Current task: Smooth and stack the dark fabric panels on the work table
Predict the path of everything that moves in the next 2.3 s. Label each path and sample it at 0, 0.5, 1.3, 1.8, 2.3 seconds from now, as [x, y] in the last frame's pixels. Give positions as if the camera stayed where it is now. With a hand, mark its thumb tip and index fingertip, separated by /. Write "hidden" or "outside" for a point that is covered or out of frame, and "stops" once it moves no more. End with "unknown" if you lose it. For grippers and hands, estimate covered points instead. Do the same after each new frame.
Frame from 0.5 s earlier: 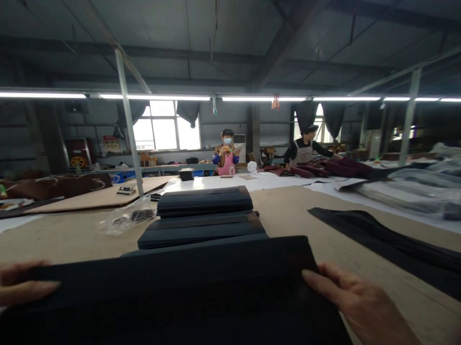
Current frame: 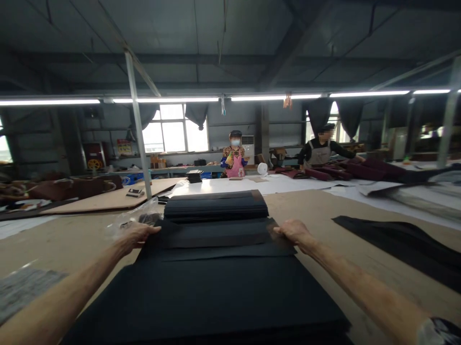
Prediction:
right hand: [276, 210]/[278, 212] [266, 220]/[270, 224] [278, 226]/[282, 221] [314, 286]/[309, 274] [308, 325]/[296, 309]

